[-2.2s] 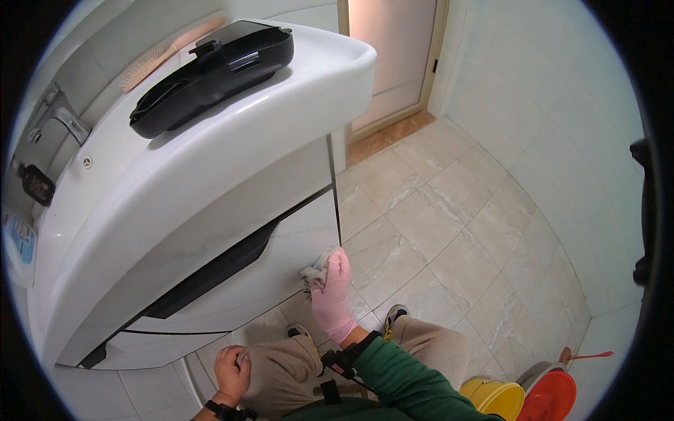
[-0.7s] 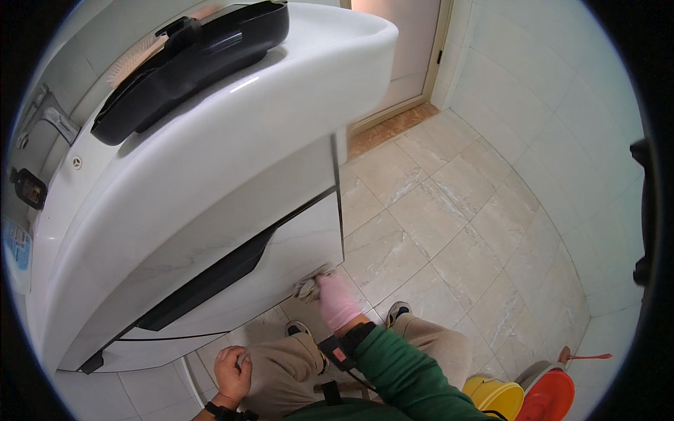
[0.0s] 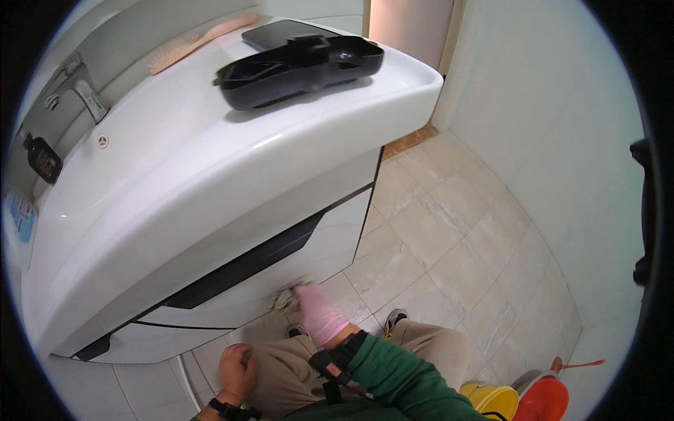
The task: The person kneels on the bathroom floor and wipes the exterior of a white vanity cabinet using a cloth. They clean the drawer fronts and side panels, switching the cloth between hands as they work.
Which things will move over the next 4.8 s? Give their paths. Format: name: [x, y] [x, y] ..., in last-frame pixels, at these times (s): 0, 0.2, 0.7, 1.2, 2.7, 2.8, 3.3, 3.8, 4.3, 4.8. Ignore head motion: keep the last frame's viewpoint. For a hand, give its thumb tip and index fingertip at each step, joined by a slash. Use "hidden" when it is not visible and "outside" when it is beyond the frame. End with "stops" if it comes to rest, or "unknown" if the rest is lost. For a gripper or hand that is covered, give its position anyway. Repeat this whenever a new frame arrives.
light gray cleaning cloth: [285, 300] [283, 300] [290, 293] [296, 283] [276, 331] [300, 330] [312, 334] [317, 335] [293, 321] [305, 325]
left hand: [251, 358]/[249, 350] [250, 359]/[246, 352] [250, 358]/[246, 351] [250, 357]/[246, 349] [248, 356]/[245, 350] [248, 354]/[244, 347] [268, 329]/[280, 298] [277, 319]/[289, 296] [253, 310]/[260, 286] [271, 314]/[274, 290]
right hand: [294, 289]/[293, 285] [291, 296]/[289, 293] [300, 283]/[307, 273] [307, 277]/[330, 245] [274, 327]/[261, 299] [301, 323]/[296, 280] [322, 340]/[315, 270] [343, 306]/[347, 260] [353, 321]/[346, 278] [324, 337]/[316, 298]

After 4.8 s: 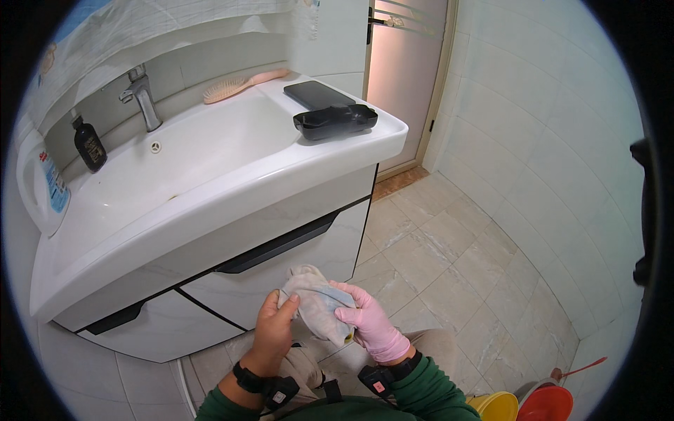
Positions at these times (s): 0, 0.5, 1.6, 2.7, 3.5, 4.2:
light gray cleaning cloth: [318, 304] [321, 302] [206, 273] [150, 292] [90, 317] [116, 346]
left hand: [292, 294]/[294, 279] [315, 316]/[308, 285] [223, 278]/[207, 267] [159, 289]/[149, 283] [96, 313]/[78, 312] [106, 341]/[99, 346]
right hand: [334, 309]/[327, 284] [334, 292]/[334, 270] [298, 327]/[292, 304] [297, 330]/[289, 313] stops

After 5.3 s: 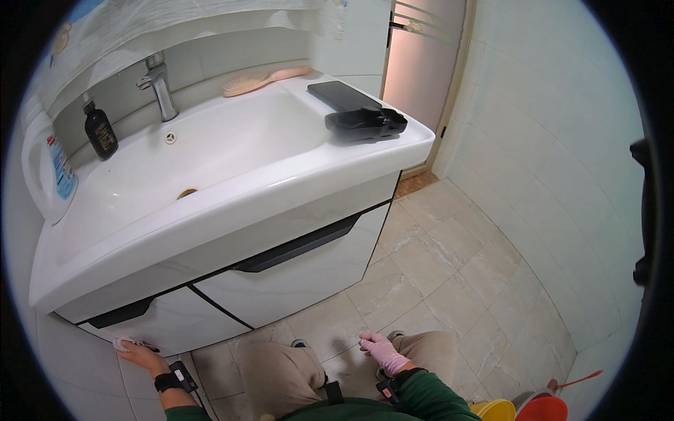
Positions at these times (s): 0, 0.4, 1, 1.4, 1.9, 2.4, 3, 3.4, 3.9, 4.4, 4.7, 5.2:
light gray cleaning cloth: [131, 343] [149, 330] [160, 317] [142, 327] [207, 311] [116, 341] [150, 349] [226, 331] [154, 349] [175, 350] [143, 352] [209, 348]
left hand: [119, 341]/[116, 341] [148, 329]/[131, 331] [166, 317]/[142, 318] [146, 323]/[123, 322] [211, 315]/[206, 302] [105, 334]/[100, 332] [130, 343]/[136, 339] [195, 330]/[211, 321] [131, 341]/[139, 332] [167, 345]/[155, 342] [125, 345]/[131, 336] [186, 344]/[182, 342]
right hand: [359, 341]/[359, 337] [356, 345]/[356, 341] [353, 351]/[353, 347] [354, 352]/[354, 349] [355, 351]/[356, 350] [354, 351]/[354, 349] [353, 354]/[354, 352] stops

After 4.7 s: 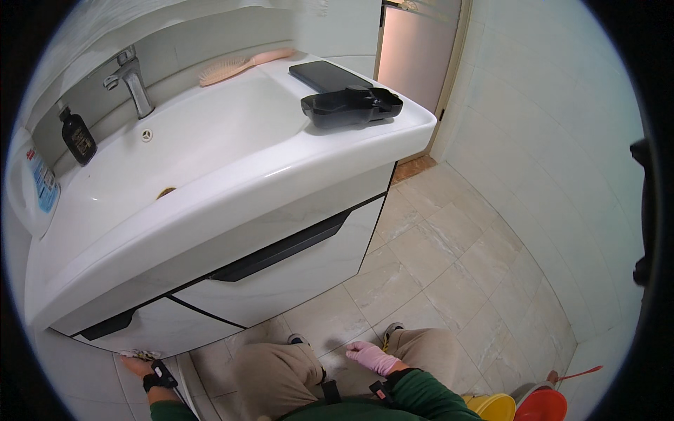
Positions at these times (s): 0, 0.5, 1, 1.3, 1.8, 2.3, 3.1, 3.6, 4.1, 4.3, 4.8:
light gray cleaning cloth: [141, 355] [207, 345] [143, 353] [184, 340] [167, 340] [211, 331] [197, 330] [126, 328] [159, 331] [139, 339] [173, 313]
left hand: [123, 349]/[129, 339] [184, 342]/[180, 340] [125, 347]/[130, 339] [168, 340]/[169, 341] [163, 336]/[157, 335] [207, 332]/[200, 324] [166, 320]/[169, 317] [104, 319]/[102, 316] [128, 324]/[129, 318] [113, 325]/[116, 321] [181, 311]/[155, 304]
right hand: [346, 353]/[347, 348] [348, 354]/[349, 349] [345, 348]/[343, 343] [370, 315]/[365, 309] [376, 323]/[371, 314] [374, 333]/[366, 322] [370, 336]/[364, 324] [371, 338]/[368, 328] [368, 340]/[364, 329] stops

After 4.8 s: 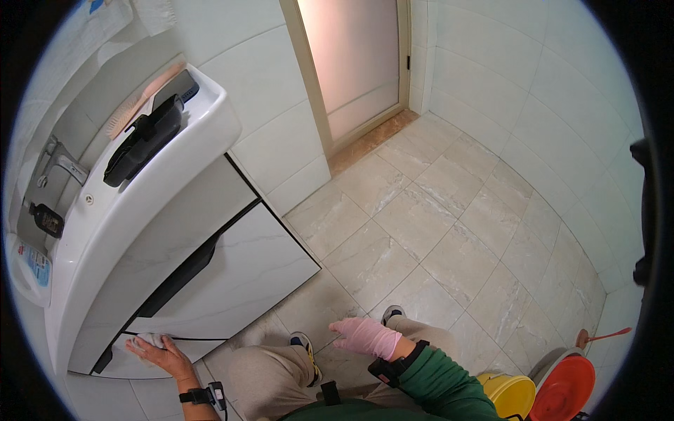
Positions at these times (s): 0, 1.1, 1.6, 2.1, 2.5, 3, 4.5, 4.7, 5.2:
light gray cleaning cloth: [151, 340] [267, 253] [262, 260] [281, 289] [293, 275] [267, 261] [266, 291] [266, 277] [259, 277]
left hand: [158, 336]/[133, 335] [295, 266]/[307, 249] [290, 274]/[298, 259] [295, 298]/[302, 283] [305, 284]/[314, 269] [291, 282]/[300, 265] [279, 299]/[286, 286] [286, 294]/[292, 276] [284, 288]/[289, 273]
right hand: [335, 343]/[333, 329] [338, 342]/[341, 332] stops

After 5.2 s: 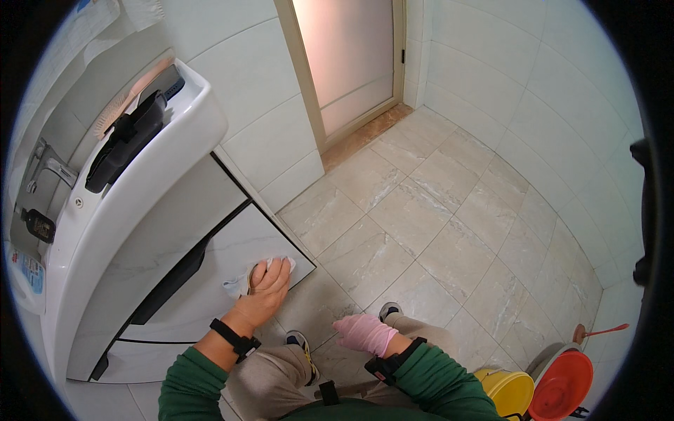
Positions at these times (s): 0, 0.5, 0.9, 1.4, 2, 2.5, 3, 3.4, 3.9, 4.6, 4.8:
light gray cleaning cloth: [253, 278] [248, 287] [253, 285] [231, 295] [188, 313] [256, 256] [250, 299] [180, 318] [151, 334] [145, 345] [136, 355]
left hand: [278, 289]/[283, 273] [274, 297]/[279, 280] [279, 295]/[284, 279] [259, 306]/[265, 293] [209, 319]/[213, 311] [288, 264]/[297, 250] [261, 314]/[267, 303] [200, 326]/[202, 318] [158, 335]/[141, 322] [147, 344]/[121, 340] [129, 355]/[113, 354]

